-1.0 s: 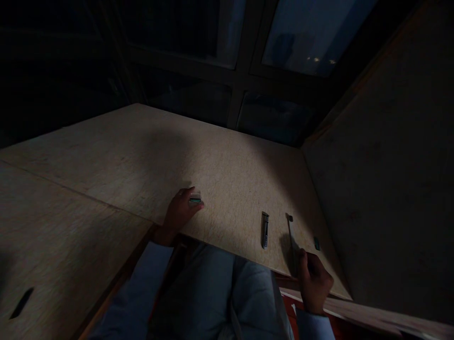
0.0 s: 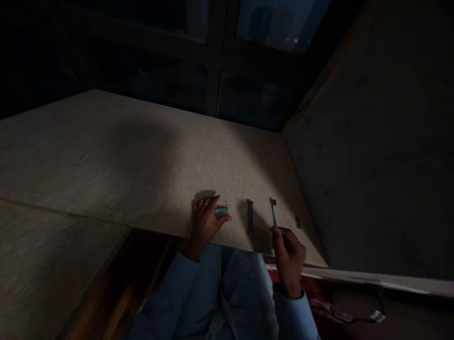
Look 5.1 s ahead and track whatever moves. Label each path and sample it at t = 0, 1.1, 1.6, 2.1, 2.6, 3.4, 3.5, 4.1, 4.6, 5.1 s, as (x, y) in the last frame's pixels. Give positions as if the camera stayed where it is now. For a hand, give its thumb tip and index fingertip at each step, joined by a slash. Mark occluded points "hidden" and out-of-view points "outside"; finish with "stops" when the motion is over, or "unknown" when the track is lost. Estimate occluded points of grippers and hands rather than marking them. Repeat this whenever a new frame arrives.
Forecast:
razor handle: (250, 217) (250, 217) (250, 217) (250, 217) (247, 218) (240, 219) (243, 223) (241, 230) (242, 229) (241, 224)
toothbrush: (275, 225) (281, 213) stops
clear plastic cartridge case: (221, 208) (220, 209) (258, 217) (297, 224) (293, 223) stops
green razor blade cartridge: (221, 210) (231, 213) (273, 224) (291, 221) (298, 220) (288, 218) (283, 218) (263, 221) (262, 220) (263, 218)
left hand: (228, 215)/(220, 197) (224, 214)/(222, 200) (274, 223)/(275, 214) (298, 230)/(298, 217) (279, 219)/(279, 212) (249, 210)/(246, 209) (250, 213)/(247, 212) (254, 219)/(252, 225) (252, 220)/(256, 228) (252, 222)/(256, 220)
right hand: (274, 230)/(269, 234) (238, 216)/(235, 216) (268, 228)/(265, 226) (282, 227)/(278, 225) (291, 226)/(287, 224) (284, 223)/(280, 225) (280, 223)/(276, 225) (265, 228)/(258, 225) (262, 227)/(259, 221) (257, 228)/(259, 213)

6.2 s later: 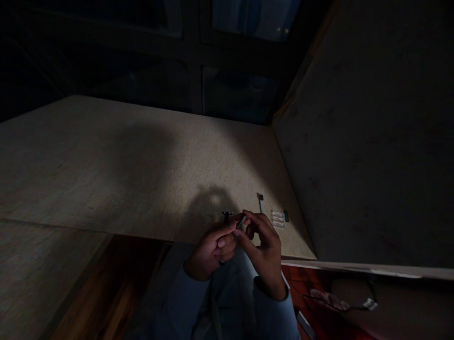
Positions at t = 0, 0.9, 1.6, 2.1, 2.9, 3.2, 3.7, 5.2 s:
razor handle: (225, 231) (229, 235) (233, 230) stops
left hand: (235, 224)/(241, 225) (231, 219)/(238, 235) (237, 226)/(232, 245) (238, 225)/(232, 244) (240, 226)/(233, 247) (240, 226)/(234, 246) (236, 221)/(232, 241) (238, 221)/(234, 241)
right hand: (238, 230)/(242, 213) (244, 230)/(241, 212) (250, 235)/(244, 214) (250, 233)/(244, 212) (248, 234)/(245, 214) (247, 234)/(243, 215) (246, 230)/(241, 212) (248, 229)/(245, 215)

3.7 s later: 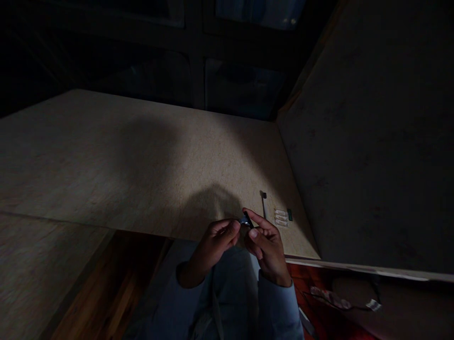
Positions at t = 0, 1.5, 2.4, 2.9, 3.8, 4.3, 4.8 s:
razor handle: (236, 227) (238, 228) (241, 234) (247, 211) (259, 207) (261, 206) (262, 211)
toothbrush: (265, 212) (265, 212) (265, 212) (265, 212) (279, 215) (278, 213) (275, 215)
green razor blade cartridge: (249, 220) (251, 221) (242, 209) (248, 198) (260, 196) stops
left hand: (239, 220)/(235, 240) (241, 220)/(236, 239) (247, 222)/(243, 221) (249, 209)/(250, 208) (262, 205)/(262, 201) (264, 203)/(264, 198) (255, 207)/(259, 202)
right hand: (249, 229)/(244, 210) (251, 228)/(248, 214) (271, 216)/(265, 212) (270, 226)/(270, 219) (274, 231)/(271, 222) (273, 226)/(270, 221) (274, 224)/(272, 220)

